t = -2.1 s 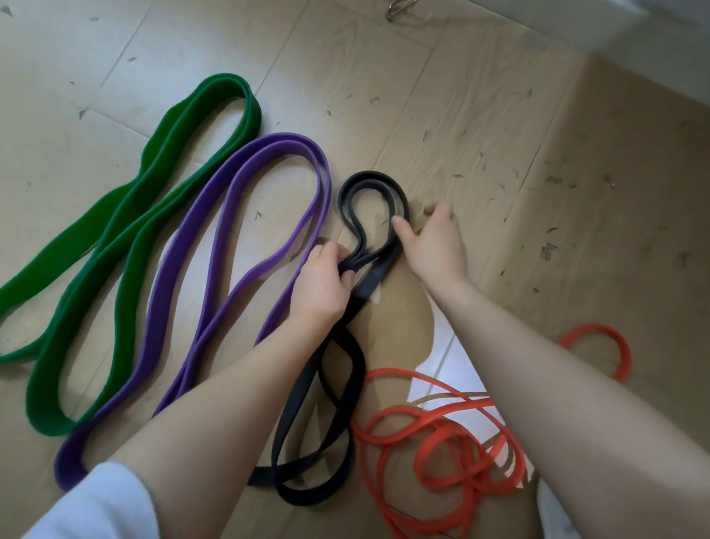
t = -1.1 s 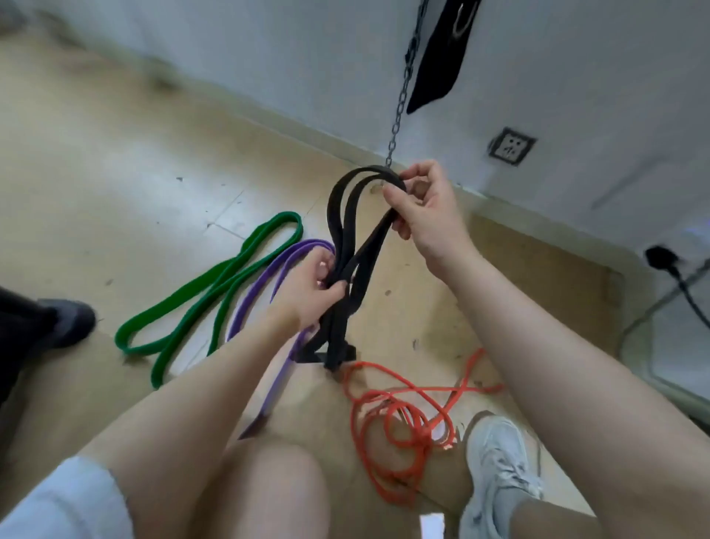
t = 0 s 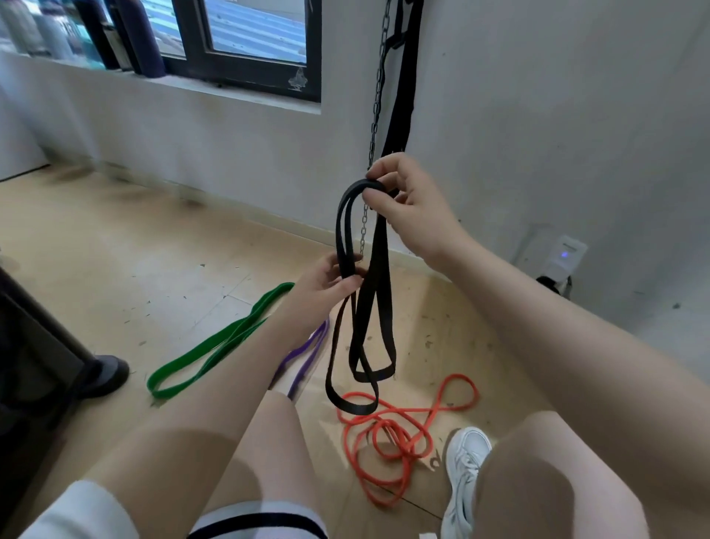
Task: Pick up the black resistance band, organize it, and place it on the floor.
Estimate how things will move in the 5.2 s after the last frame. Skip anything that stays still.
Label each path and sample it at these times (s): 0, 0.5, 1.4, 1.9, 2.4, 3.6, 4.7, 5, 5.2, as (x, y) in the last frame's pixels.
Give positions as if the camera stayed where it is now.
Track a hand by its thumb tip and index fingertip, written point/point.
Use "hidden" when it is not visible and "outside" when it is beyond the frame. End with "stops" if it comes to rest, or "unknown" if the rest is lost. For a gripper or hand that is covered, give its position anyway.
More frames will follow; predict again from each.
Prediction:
black resistance band: (372, 283) (376, 305) (427, 278) (431, 280) (389, 332) (370, 303) (426, 346) (397, 284) (395, 279)
left hand: (360, 278)/(365, 256) (386, 272)/(386, 249) (424, 103)/(437, 77) (436, 53)/(445, 36) (396, 285)/(406, 297) (312, 278)/(303, 276) (406, 309)/(390, 271) (381, 274)/(388, 284) (393, 291)/(392, 284)
right hand: (360, 189)/(364, 178) (389, 194)/(399, 188) (433, 192)/(420, 203) (406, 223)/(419, 200) (423, 208)/(423, 215) (378, 310)/(379, 311) (409, 292)/(409, 283) (406, 290)/(405, 286) (403, 287)/(401, 285)

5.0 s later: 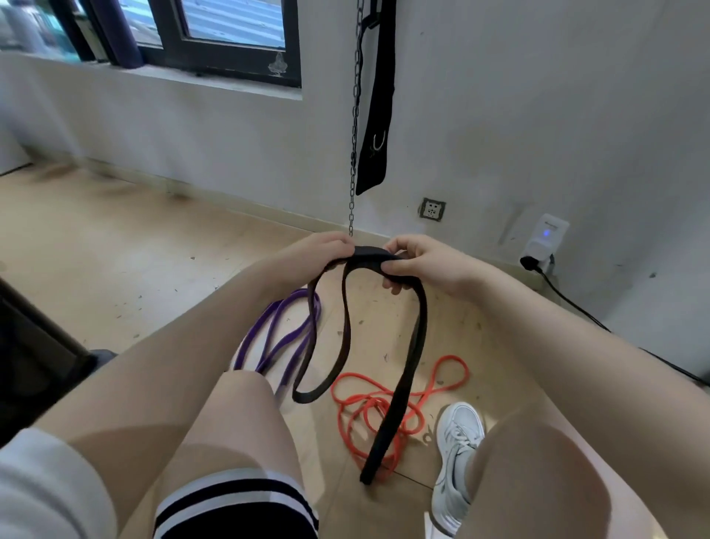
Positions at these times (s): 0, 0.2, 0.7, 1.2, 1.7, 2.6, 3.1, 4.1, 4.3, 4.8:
black resistance band: (372, 261) (370, 257) (379, 322) (370, 257) (326, 310) (290, 344) (310, 363) (312, 363) (310, 362) (301, 360)
left hand: (356, 252)/(363, 262) (368, 268)/(368, 263) (386, 242)/(390, 242) (332, 251)/(345, 251) (339, 271)/(347, 248) (302, 332)/(307, 334) (323, 343)/(320, 336) (301, 448)/(285, 425) (280, 448)/(278, 433) (276, 425)/(277, 412)
right hand: (381, 267)/(380, 264) (378, 264)/(376, 262) (381, 288)/(383, 265) (383, 287)/(393, 290) (338, 227)/(333, 219) (312, 296)/(312, 294) (337, 313)/(339, 308) (321, 395)/(317, 399) (324, 399)/(312, 391) (320, 388)/(299, 366)

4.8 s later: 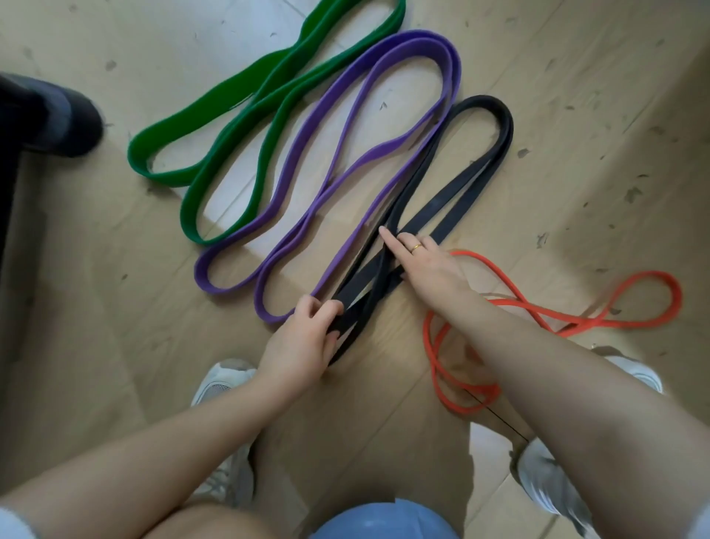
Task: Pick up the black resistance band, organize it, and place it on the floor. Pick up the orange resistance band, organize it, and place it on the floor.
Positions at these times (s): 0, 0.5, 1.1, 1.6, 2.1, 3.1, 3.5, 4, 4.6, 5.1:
black resistance band: (399, 228) (406, 232) (400, 331) stops
orange resistance band: (521, 317) (499, 329) outside hidden hidden hidden hidden hidden hidden hidden
left hand: (336, 328)/(340, 302) (356, 318)/(360, 300) outside unknown
right hand: (412, 263)/(387, 218) (494, 289)/(503, 262) unknown

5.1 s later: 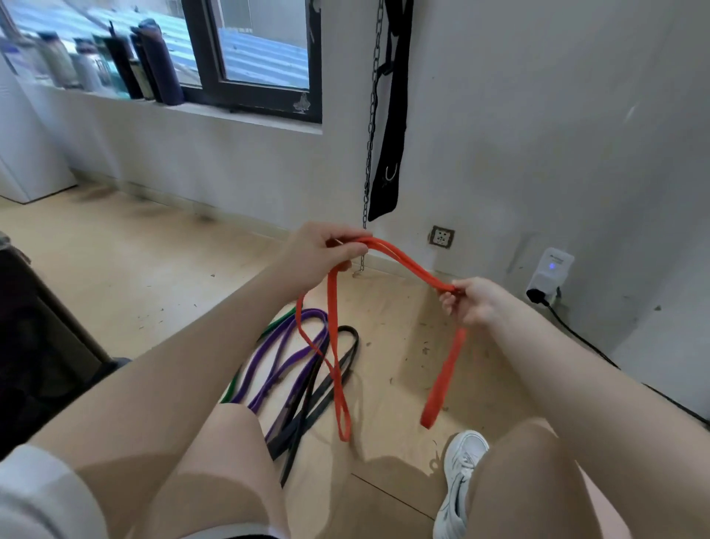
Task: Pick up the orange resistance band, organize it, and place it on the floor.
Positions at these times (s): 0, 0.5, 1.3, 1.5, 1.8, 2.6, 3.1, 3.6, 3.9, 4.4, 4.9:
orange resistance band: (372, 247) (363, 279) (387, 357) (386, 341) (379, 318) (390, 367) (378, 353) (376, 365) (378, 363) (375, 367) (382, 375)
left hand: (362, 245)/(374, 232) (397, 228)/(413, 207) (371, 308)/(373, 296) (356, 290)/(358, 284) (363, 273)/(371, 270) (397, 270)/(390, 253) (369, 269)/(389, 259) (375, 277)/(385, 257) (383, 275)/(394, 258) (391, 295)/(399, 284) (396, 300)/(406, 274)
right hand: (448, 286)/(436, 290) (473, 274)/(466, 304) (395, 253)/(385, 254) (405, 271)/(397, 273) (420, 282)/(394, 280) (398, 264)/(388, 256) (412, 256)/(400, 244) (394, 264)/(387, 256) (399, 269)/(393, 264) stops

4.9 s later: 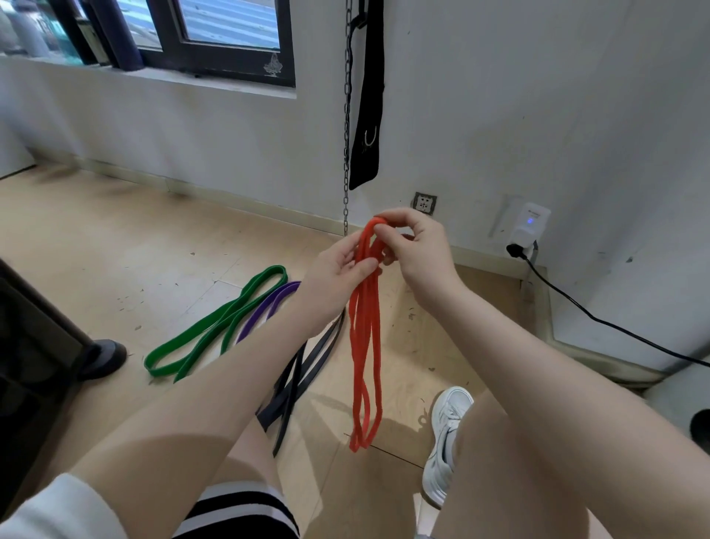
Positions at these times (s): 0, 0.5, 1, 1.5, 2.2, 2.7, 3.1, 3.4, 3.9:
orange resistance band: (365, 331) (324, 352) (317, 384) (344, 366) (315, 334) (280, 395) (342, 394) (350, 379) (353, 378)
left hand: (376, 256)/(384, 230) (341, 300)/(333, 272) (338, 337)/(339, 318) (350, 331)/(347, 320) (328, 310)/(317, 294) (306, 336)/(307, 325) (356, 349)/(356, 343) (359, 337)/(356, 335) (362, 340)/(349, 324)
right hand: (377, 226)/(373, 218) (358, 262)/(351, 251) (353, 317)/(346, 314) (360, 309)/(358, 305) (345, 255)/(348, 246) (326, 278)/(329, 272) (376, 317)/(376, 313) (374, 313)/(375, 312) (361, 310)/(367, 306)

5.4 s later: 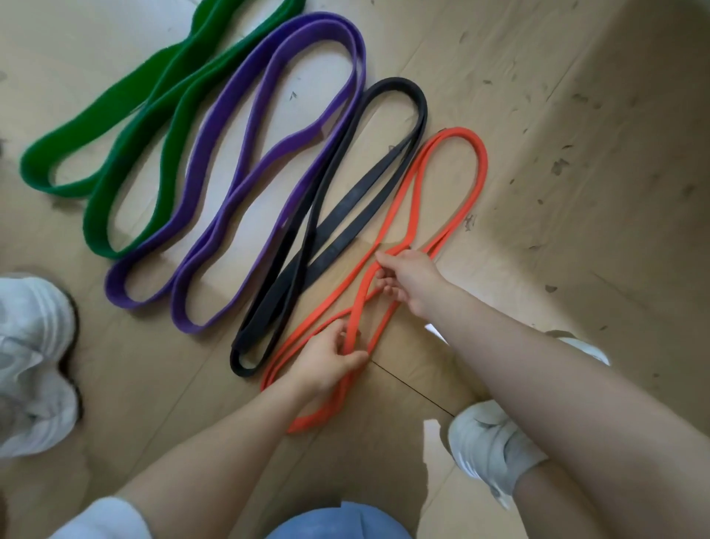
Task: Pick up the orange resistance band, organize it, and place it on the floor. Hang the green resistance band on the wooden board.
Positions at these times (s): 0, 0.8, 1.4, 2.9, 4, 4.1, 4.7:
orange resistance band: (372, 283) (370, 288) (359, 292) (424, 201) stops
green resistance band: (155, 111) (155, 111) (155, 111) (213, 93) hidden hidden hidden
left hand: (368, 352)/(362, 337) (274, 343)/(277, 339) (292, 325)/(300, 320) outside unknown
right hand: (376, 255)/(382, 264) (390, 256)/(400, 274) (388, 232)/(384, 234) outside unknown

